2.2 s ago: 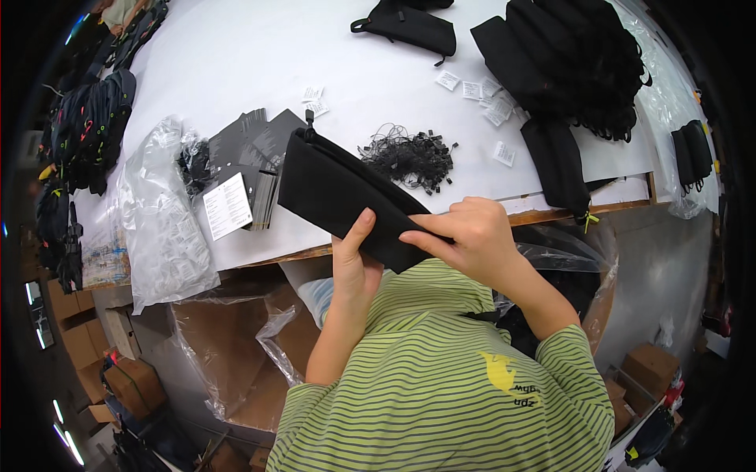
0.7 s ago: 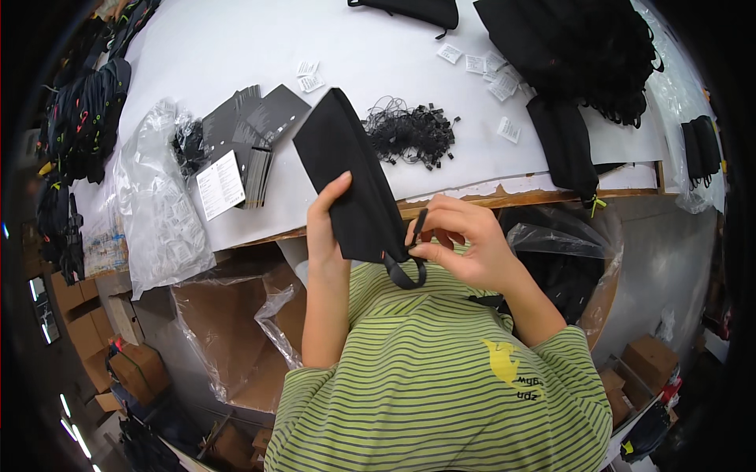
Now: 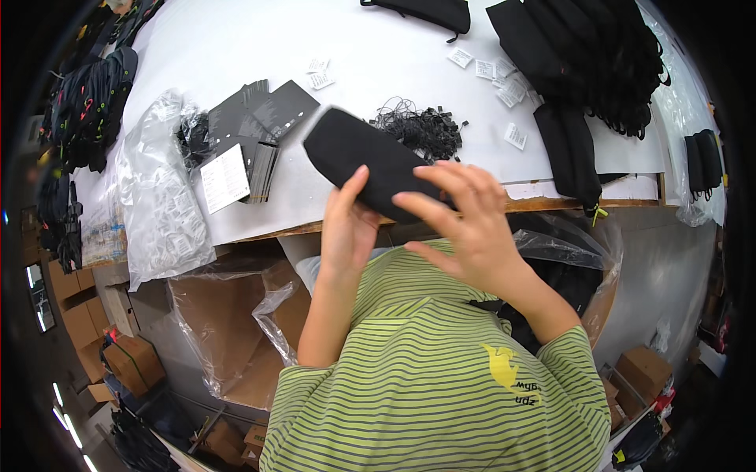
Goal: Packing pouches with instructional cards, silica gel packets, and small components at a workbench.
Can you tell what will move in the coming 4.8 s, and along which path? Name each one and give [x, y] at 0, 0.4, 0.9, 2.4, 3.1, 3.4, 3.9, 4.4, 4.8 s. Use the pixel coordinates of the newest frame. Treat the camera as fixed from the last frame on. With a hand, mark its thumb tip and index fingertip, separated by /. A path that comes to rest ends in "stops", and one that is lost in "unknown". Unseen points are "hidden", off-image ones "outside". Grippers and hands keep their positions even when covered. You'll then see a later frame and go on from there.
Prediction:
black zippered pouch: [372, 163] [407, 191] [488, 164] [601, 157] stops
folded black and white tag card: [224, 179] [224, 179] [224, 179] [225, 174] [331, 160] [362, 184] [368, 203] [372, 213] [403, 179]
thin black tag string: hidden hidden hidden [394, 110] [421, 74] [384, 150] [384, 166] [378, 178] [378, 147]
left hand: [357, 170]/[372, 158] [362, 200]/[330, 156] [316, 188]/[303, 160] [221, 175]/[197, 175] [362, 158]/[335, 139] [374, 168]/[364, 160] [360, 182]/[371, 179] [371, 176]/[372, 179] [363, 132]/[364, 136]
right hand: [426, 226]/[417, 190] [442, 217]/[433, 169] [544, 194]/[543, 160] [392, 107]/[394, 103] [422, 49]/[426, 53] [394, 154]/[397, 148] [392, 168]/[395, 163] [386, 181]/[391, 176] [393, 152]/[395, 155]

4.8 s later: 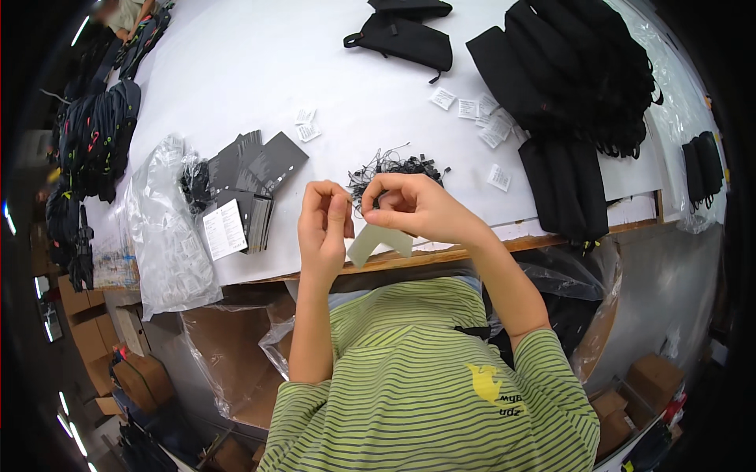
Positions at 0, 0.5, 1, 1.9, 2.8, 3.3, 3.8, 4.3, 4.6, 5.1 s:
black zippered pouch with white logo: [412, 6] [412, 6] [412, 6] [347, 45] [361, 177] [360, 172] [353, 188] [321, 223] stops
black zippered pouch: [406, 42] [406, 42] [406, 42] [383, 96] [395, 141] stops
black zippered pouch: hidden hidden [407, 13] [318, 43] [296, 148] [274, 182] stops
folded black and white tag card: [378, 242] [420, 134] [446, 147] [444, 150] [479, 252] [410, 252] [387, 267] [374, 271] [385, 259] [396, 269]
thin black tag string: [357, 209] [382, 165] [441, 122] hidden [472, 222] [396, 225] [385, 249] [381, 255] [391, 252] [393, 255]
left hand: [343, 196]/[345, 198] [371, 156]/[385, 172] [346, 115]/[335, 101] [331, 67]/[321, 71] [326, 157]/[322, 140] [376, 233]/[365, 234] [379, 252]/[378, 246] [346, 251]/[349, 252] [366, 257]/[370, 255] [383, 266]/[388, 265]
right hand: [370, 215]/[374, 215] [448, 90]/[434, 91] [446, 114]/[434, 116] [426, 127]/[421, 126] [473, 231]/[477, 230] [406, 229]/[409, 225] [392, 257]/[390, 250] [405, 247]/[408, 238] [411, 251]/[416, 241] [402, 256]/[404, 247]

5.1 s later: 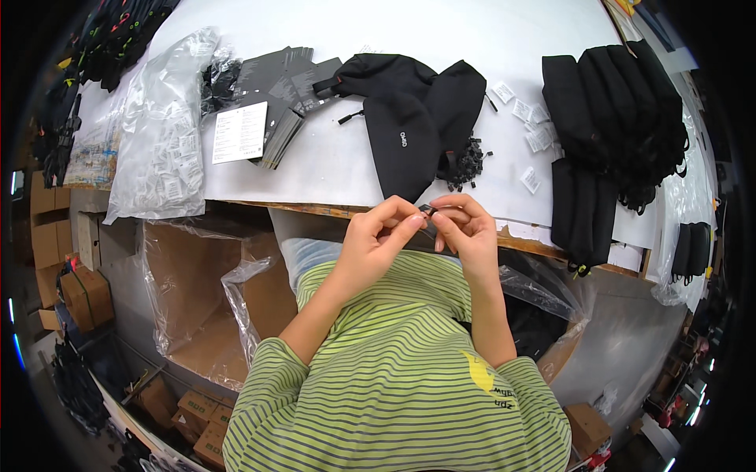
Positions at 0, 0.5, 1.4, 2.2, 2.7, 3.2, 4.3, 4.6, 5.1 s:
black zippered pouch with white logo: [402, 142] [402, 142] [407, 148] [400, 189] [394, 202] [382, 172] [404, 207] [406, 200] [412, 202]
folded black and white tag card: [425, 228] [430, 235] [438, 248] [401, 246] [410, 245] [451, 246] [497, 182] [489, 182] [473, 168]
thin black tag string: [426, 212] [425, 220] hidden hidden hidden [450, 210] hidden hidden hidden
left hand: [417, 219]/[417, 221] [420, 222]/[415, 226] [420, 258]/[415, 252] [386, 216]/[382, 194] [369, 220]/[377, 203] [374, 194]/[373, 181] [390, 232]/[403, 220] [396, 226]/[403, 219] [400, 224]/[405, 214]
right hand: [436, 216]/[438, 209] [432, 218]/[433, 221] [423, 182]/[443, 154] [449, 202]/[429, 201] [445, 206]/[438, 212] [439, 234]/[420, 221] [501, 187]/[479, 181] [491, 183]/[469, 179] [487, 169]/[463, 171]

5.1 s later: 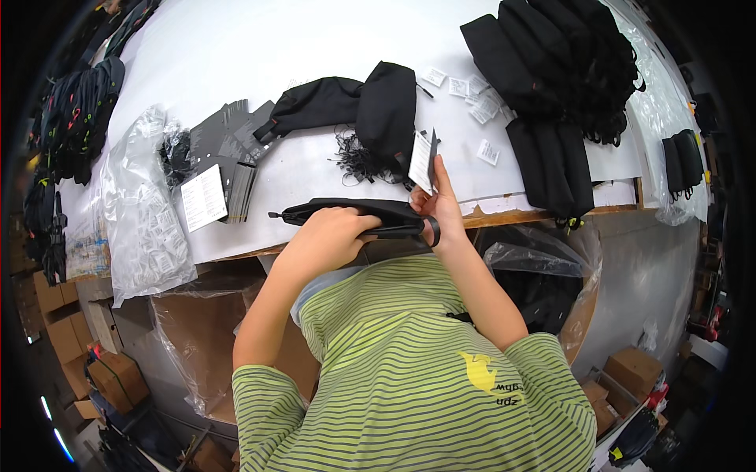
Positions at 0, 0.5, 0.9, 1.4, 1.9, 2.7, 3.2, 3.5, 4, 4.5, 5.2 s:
black zippered pouch with white logo: [360, 217] [372, 224] [363, 227] [367, 228] [393, 231] [427, 263] [476, 225] [450, 184] [358, 185] [403, 218] [355, 182]
folded black and white tag card: [424, 162] [406, 166] [396, 176] [404, 166] [454, 164] hidden hidden hidden hidden hidden hidden
white silica gel packet: [488, 152] [488, 152] [488, 152] [488, 152] [488, 152] [489, 151] [479, 199] hidden hidden hidden hidden
left hand: [370, 238]/[372, 227] [371, 241]/[383, 229] [364, 244]/[375, 234] [367, 244]/[378, 235] [379, 250]/[373, 237] [487, 158]/[489, 143] [478, 213]/[477, 184] [411, 192]/[372, 137] [364, 183]/[358, 166] [404, 209]/[403, 200] [337, 180]/[351, 171]
right hand: [439, 157]/[417, 167] [422, 158]/[413, 183] [406, 168]/[398, 185] [415, 161]/[409, 181] [460, 170]/[457, 174] [448, 288]/[460, 275] [494, 261]/[501, 250] [479, 233]/[488, 220] [436, 188]/[435, 215] [443, 145]/[445, 143] [407, 257]/[399, 218]

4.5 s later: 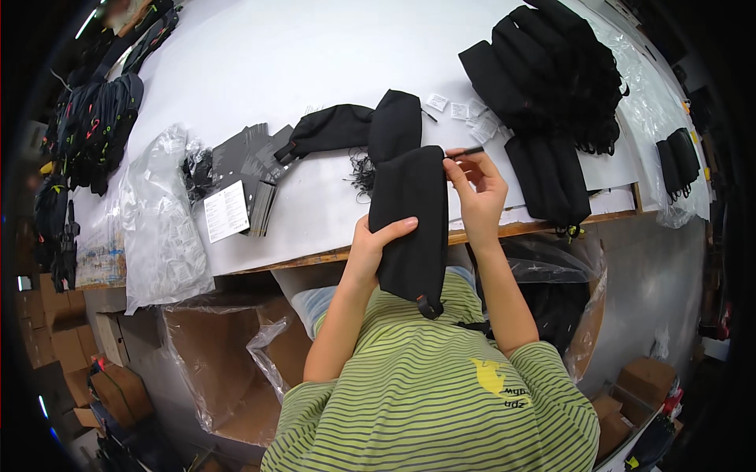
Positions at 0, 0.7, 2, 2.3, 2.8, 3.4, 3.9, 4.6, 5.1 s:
black zippered pouch with white logo: [411, 224] [367, 196] [585, 180] [585, 174] stops
folded black and white tag card: [226, 211] [226, 211] [225, 207] [223, 204] [243, 197] [348, 219] [337, 215] [398, 234] [385, 228]
thin black tag string: hidden hidden hidden hidden hidden [449, 185] [457, 190] [407, 227] [396, 229]
left hand: [412, 219]/[411, 213] [351, 195]/[363, 188] [235, 214]/[216, 203] [230, 212]/[223, 205] [246, 211]/[246, 197] [350, 230]/[344, 216] [332, 210]/[327, 202] [395, 234]/[401, 228] [387, 228]/[383, 230]
right hand: [444, 161]/[446, 159] [416, 263]/[408, 225] [589, 214]/[590, 185] [593, 200]/[595, 178] [437, 198]/[445, 194] [445, 190]/[452, 182] [449, 189]/[453, 188] [406, 231]/[407, 230] [400, 233]/[403, 232]

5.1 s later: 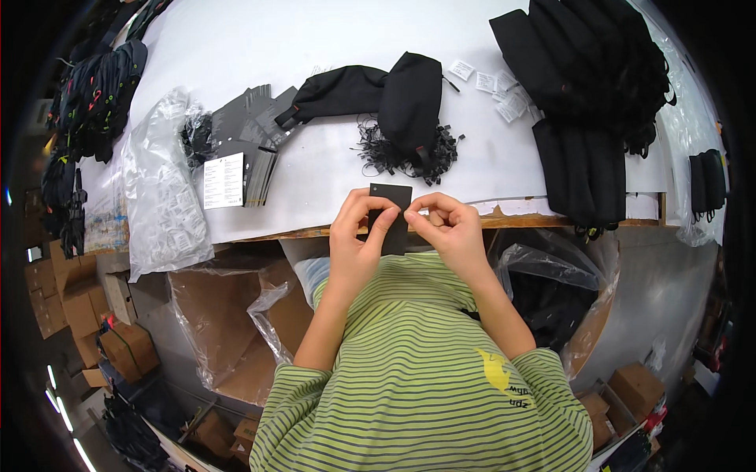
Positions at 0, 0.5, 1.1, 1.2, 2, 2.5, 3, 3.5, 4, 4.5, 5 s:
black zippered pouch: [411, 101] [411, 101] [411, 101] [411, 101] [411, 101] [415, 135] [409, 139] [407, 148] stops
folded black and white tag card: [389, 212] [387, 209] [386, 220] [389, 222] [434, 203] [438, 210] [429, 221] [432, 195] [434, 226] [439, 218] [444, 222]
thin black tag string: [403, 212] [399, 210] [400, 203] [402, 203] [451, 201] [424, 195] [411, 194] [416, 214] [417, 208] [426, 212] [435, 211]
left hand: [393, 211]/[388, 212] [391, 214]/[387, 208] [395, 220]/[391, 195] [398, 221]/[395, 197] [426, 176]/[415, 167] [416, 198]/[419, 185] [393, 196]/[394, 193] [383, 207]/[370, 176] [375, 209]/[368, 178] [372, 208]/[365, 179] [406, 224]/[398, 188]
right hand: [407, 217]/[410, 216] [403, 219]/[410, 215] [405, 213]/[409, 207] [406, 211]/[411, 205] [459, 196]/[453, 203] [433, 198]/[432, 196] [427, 205]/[428, 196] [452, 209]/[459, 190] [453, 193]/[458, 181] [469, 193]/[473, 178] [466, 200]/[474, 172]

